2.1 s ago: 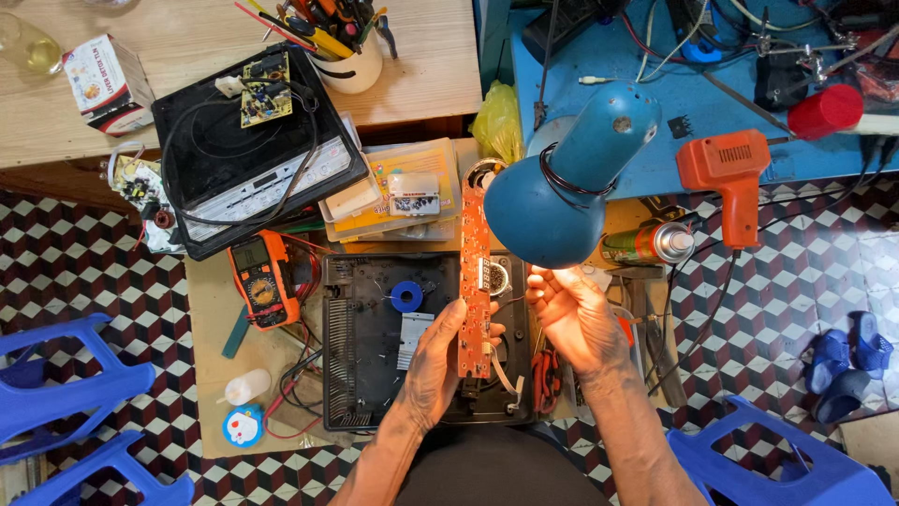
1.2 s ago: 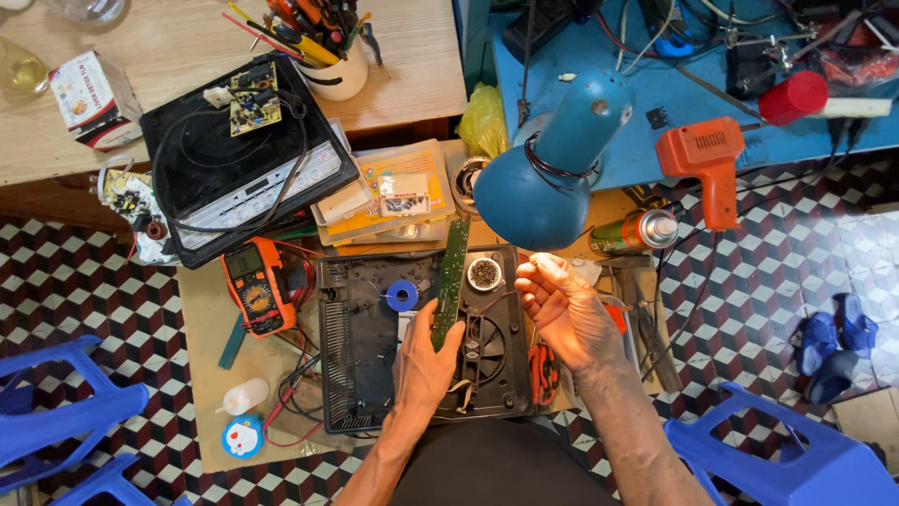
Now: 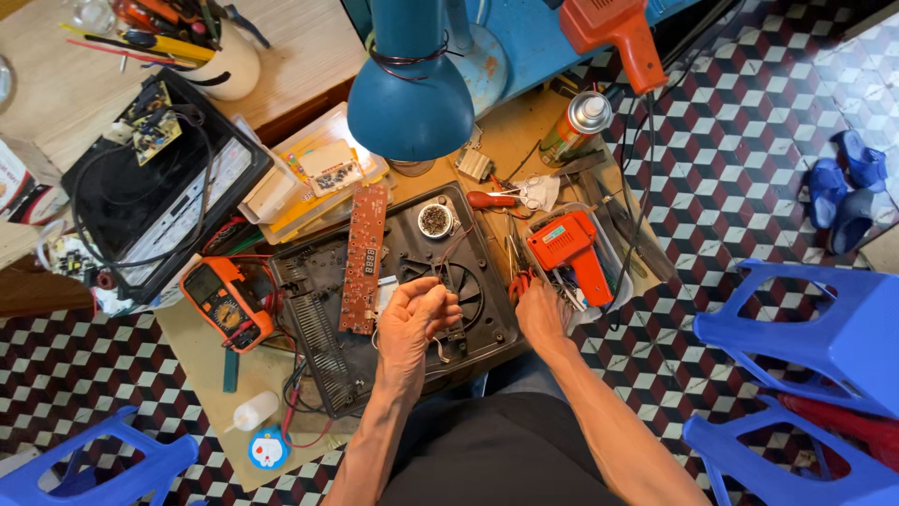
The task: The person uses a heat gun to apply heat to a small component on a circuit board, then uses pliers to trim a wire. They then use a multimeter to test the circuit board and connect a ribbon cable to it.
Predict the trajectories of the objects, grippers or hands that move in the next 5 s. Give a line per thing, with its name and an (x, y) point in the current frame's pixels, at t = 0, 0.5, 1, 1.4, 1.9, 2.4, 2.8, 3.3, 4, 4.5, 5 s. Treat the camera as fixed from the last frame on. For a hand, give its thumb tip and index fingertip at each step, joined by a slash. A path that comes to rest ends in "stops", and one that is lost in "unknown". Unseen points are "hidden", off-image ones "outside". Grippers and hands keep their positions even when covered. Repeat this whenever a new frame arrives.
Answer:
red-handled needle-nose pliers: (520, 278) (518, 283) (601, 268) (505, 254) (482, 263) (474, 269) (498, 277) (473, 291) stops
orange soldering gun: (611, 20) (611, 20) (611, 20) (611, 20) (611, 20) (611, 20) (611, 20) (611, 20) (605, 27) (632, 63) (499, 215)
left hand: (434, 292)/(438, 284) (415, 294)/(425, 282) (398, 266)/(409, 252) (392, 242)/(403, 234) (404, 225)/(420, 214) (401, 224)/(414, 216) (391, 237)/(398, 227) (387, 253)/(387, 243) (405, 252)/(407, 244) (398, 242)/(407, 233) (375, 271)/(379, 263)
right hand: (529, 290)/(533, 289) (521, 293)/(534, 290) (606, 302)/(573, 289) (508, 277)/(499, 261) (483, 273)/(466, 274) (474, 272)/(460, 279) (493, 292)/(492, 276) (552, 259)/(567, 244) (606, 69)/(639, 39) (624, 102)/(647, 80) (486, 252)/(490, 219)

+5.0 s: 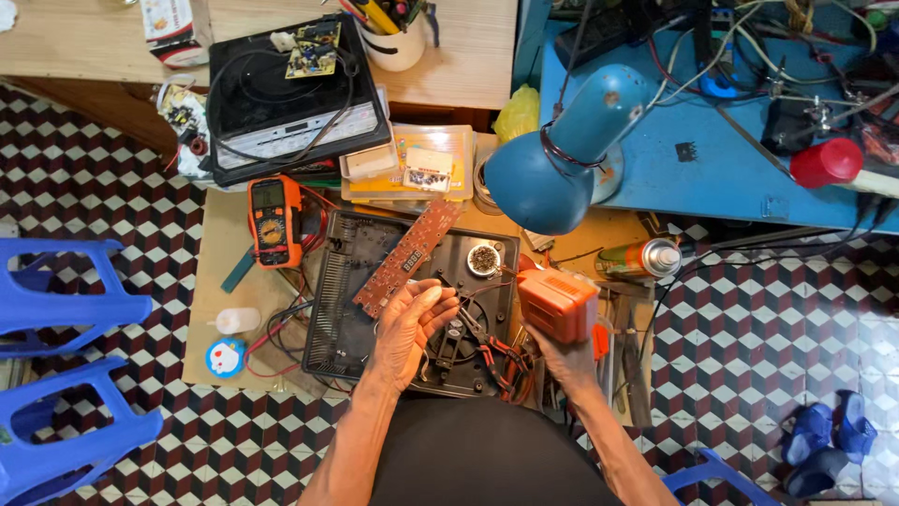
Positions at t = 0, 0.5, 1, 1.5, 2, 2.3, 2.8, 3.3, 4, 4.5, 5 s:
orange soldering gun: (558, 304) (542, 292) (537, 298) (533, 299) (592, 334) (603, 337) (600, 337) (596, 333) stops
left hand: (430, 292)/(435, 286) (433, 294)/(438, 288) (428, 280)/(430, 275) (424, 280)/(427, 272) (484, 271)/(485, 258) (497, 260)/(497, 247) (499, 264)/(500, 249) stops
right hand: (525, 325)/(541, 298) (522, 318)/(530, 305) (517, 321)/(530, 297) (514, 322)/(534, 293) (548, 346)/(578, 315) (544, 359)/(551, 340) (548, 354)/(553, 337) (545, 353)/(551, 339) (550, 355)/(559, 334) (543, 349)/(551, 328) (545, 357)/(551, 339)

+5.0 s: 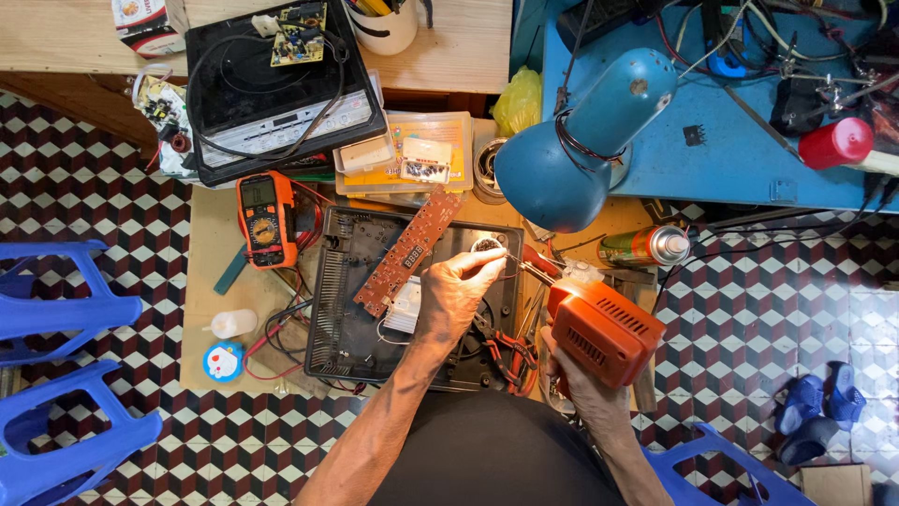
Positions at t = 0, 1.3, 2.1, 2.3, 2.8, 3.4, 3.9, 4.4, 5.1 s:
orange soldering gun: (605, 330) (607, 323) (559, 293) (550, 290) (590, 313) (622, 332) (620, 330) (611, 326) (608, 325)
left hand: (500, 265)/(500, 250) (481, 258)/(484, 246) (445, 264)/(449, 259) (443, 266)/(450, 262) (477, 265)/(480, 257) (494, 257)/(500, 247) stops
right hand: (552, 352)/(556, 333) (551, 340)/(556, 319) (526, 316)/(534, 302) (522, 316)/(532, 302) (546, 331)/(564, 304) (557, 353)/(558, 332) (552, 356)/(545, 336) (552, 348)/(557, 328) (550, 343)/(558, 324)

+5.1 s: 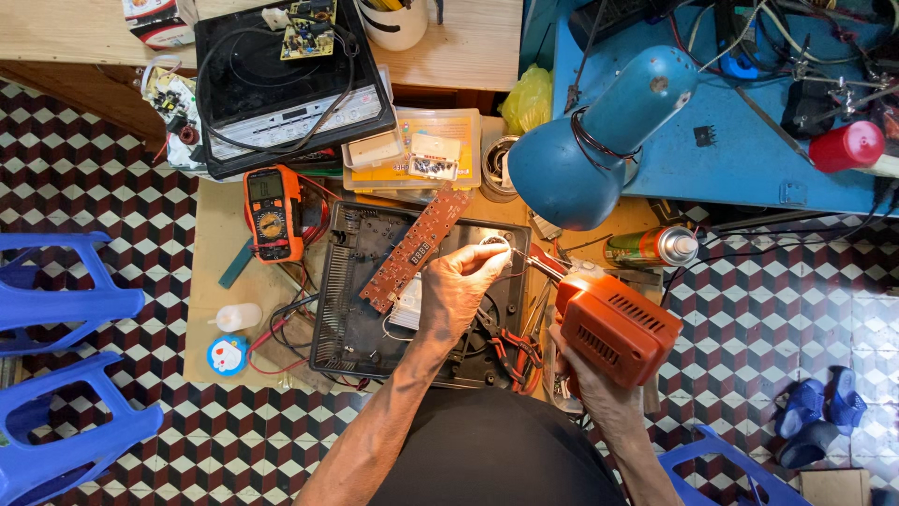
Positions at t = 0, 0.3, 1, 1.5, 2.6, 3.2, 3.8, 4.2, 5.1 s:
orange soldering gun: (618, 327) (621, 330) (617, 330) (615, 327) (607, 327) (601, 322) (559, 282) (566, 293) (708, 315)
left hand: (504, 259)/(505, 245) (505, 258)/(504, 246) (505, 259)/(505, 247) (502, 259)/(502, 247) (498, 261)/(498, 249) (495, 259)/(496, 247) (452, 264)/(454, 257) (468, 266)/(475, 259) (490, 270)/(497, 263)
right hand: (559, 345)/(567, 325) (552, 352)/(559, 330) (557, 348)/(561, 325) (556, 344)/(564, 320) (550, 342)/(555, 328) (544, 345)/(545, 331) (524, 300)/(532, 293) (528, 310)/(537, 304) (680, 327)/(708, 319)

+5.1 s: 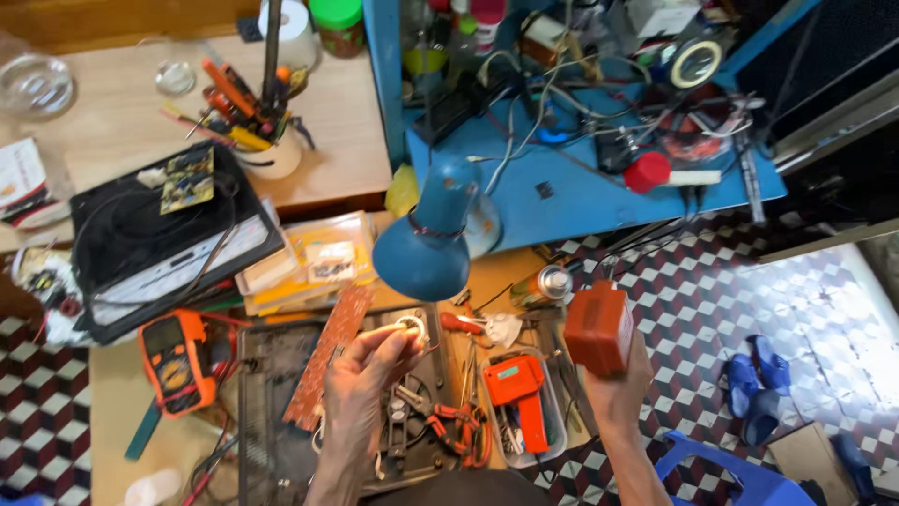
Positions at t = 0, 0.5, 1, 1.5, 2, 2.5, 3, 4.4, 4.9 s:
red-handled needle-nose pliers: (435, 416) (435, 416) (435, 416) (427, 405) (458, 385) (438, 350) (438, 345) stops
orange soldering gun: (600, 327) (596, 224) (582, 213) stops
left hand: (393, 340)/(402, 331) (398, 370)/(399, 362) (329, 370)/(343, 362) (348, 379)/(360, 365) (387, 327)/(401, 319) (395, 300)/(408, 293) (396, 298)/(409, 292) (407, 299)/(417, 292) (405, 295)/(419, 290)
right hand: (590, 344)/(610, 330) (597, 243)/(624, 229) (597, 261)/(617, 243) (436, 425)/(433, 397) (461, 398)/(453, 397) (444, 361)/(430, 364) (444, 353)/(431, 363) (432, 350)/(427, 361) (435, 352)/(432, 364)

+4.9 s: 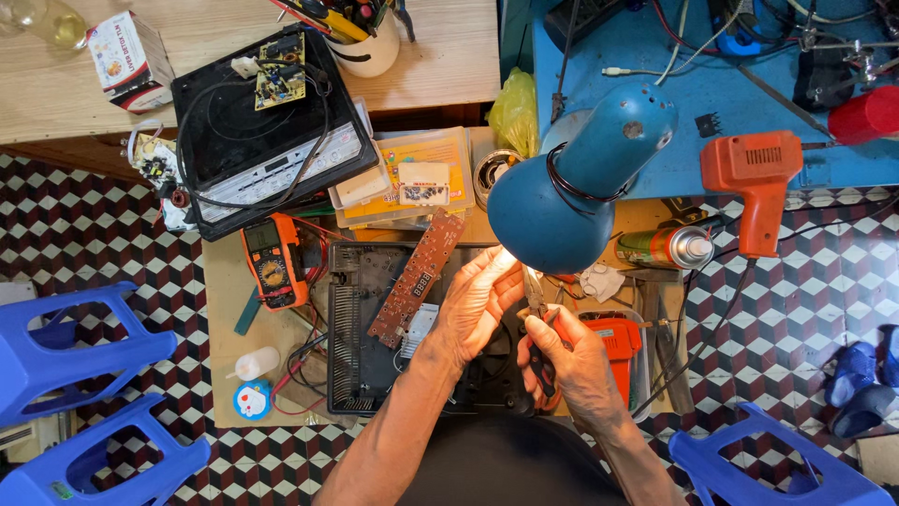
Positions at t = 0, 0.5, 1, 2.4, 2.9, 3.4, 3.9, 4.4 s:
left hand: (505, 252)/(521, 246) (499, 253)/(518, 249) (498, 256)/(510, 254) (499, 255)/(519, 255) (500, 259)/(515, 258) stops
right hand: (534, 323)/(526, 331) (540, 326)/(519, 327) (539, 324)/(523, 337) (549, 329)/(523, 332) (553, 333)/(519, 337) (542, 330)/(522, 335) stops

